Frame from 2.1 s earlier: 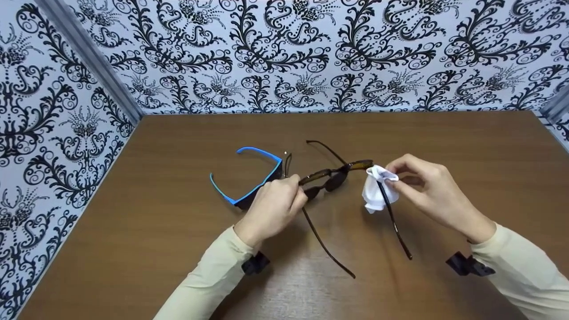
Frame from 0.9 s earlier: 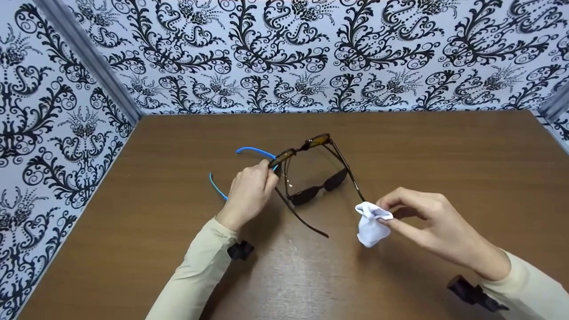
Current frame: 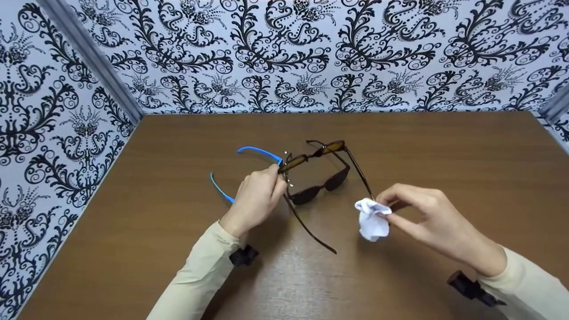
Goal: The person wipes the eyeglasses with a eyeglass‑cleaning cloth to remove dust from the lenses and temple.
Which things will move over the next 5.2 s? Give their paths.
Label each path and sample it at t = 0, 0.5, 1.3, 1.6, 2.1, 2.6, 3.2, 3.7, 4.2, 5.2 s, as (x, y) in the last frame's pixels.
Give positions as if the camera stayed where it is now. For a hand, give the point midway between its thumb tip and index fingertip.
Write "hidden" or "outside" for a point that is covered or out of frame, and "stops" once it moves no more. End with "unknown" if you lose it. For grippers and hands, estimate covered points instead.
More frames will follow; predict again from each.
brown glasses with amber lenses: (314, 155) (332, 169) (341, 173) (335, 167) (320, 153) (326, 154) (350, 166) (347, 163) (328, 155) (343, 167)
white cleaning cloth: (373, 219) (378, 203) (374, 197) (375, 208) (373, 231) (340, 233) (331, 208) (327, 210) (337, 235) (330, 225)
left hand: (280, 186) (292, 197) (302, 193) (298, 188) (298, 188) (305, 191) (325, 199) (321, 197) (304, 189) (316, 199)
right hand: (381, 215) (385, 192) (387, 189) (393, 206) (386, 228) (349, 230) (338, 205) (334, 209) (343, 234) (334, 220)

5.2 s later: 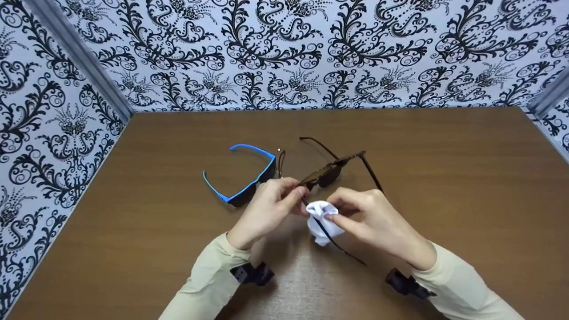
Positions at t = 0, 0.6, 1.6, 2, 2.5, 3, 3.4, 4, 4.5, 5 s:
brown glasses with amber lenses: (336, 164) (333, 162) (305, 151) (316, 154) (305, 149) (320, 156) (338, 165) (336, 164) (334, 162) (343, 174)
white cleaning cloth: (324, 221) (327, 224) (329, 242) (325, 247) (326, 267) (326, 240) (315, 222) (321, 230) (341, 252) (332, 226)
left hand: (310, 196) (308, 194) (284, 179) (291, 185) (285, 181) (295, 190) (307, 197) (307, 195) (303, 190) (320, 197)
right hand: (327, 216) (329, 222) (338, 237) (330, 246) (336, 260) (329, 230) (320, 210) (336, 223) (349, 237) (341, 205)

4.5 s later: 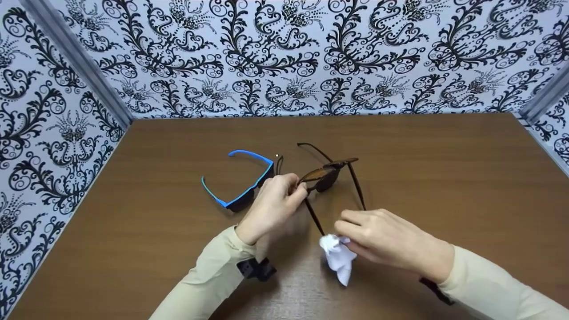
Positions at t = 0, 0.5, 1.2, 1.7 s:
brown glasses with amber lenses: (331, 167) (339, 178) (365, 143) (398, 186)
white cleaning cloth: (338, 256) (329, 230) (405, 182) (409, 228)
left hand: (300, 194) (317, 201) (338, 176) (345, 190)
right hand: (346, 240) (338, 209) (439, 185) (441, 224)

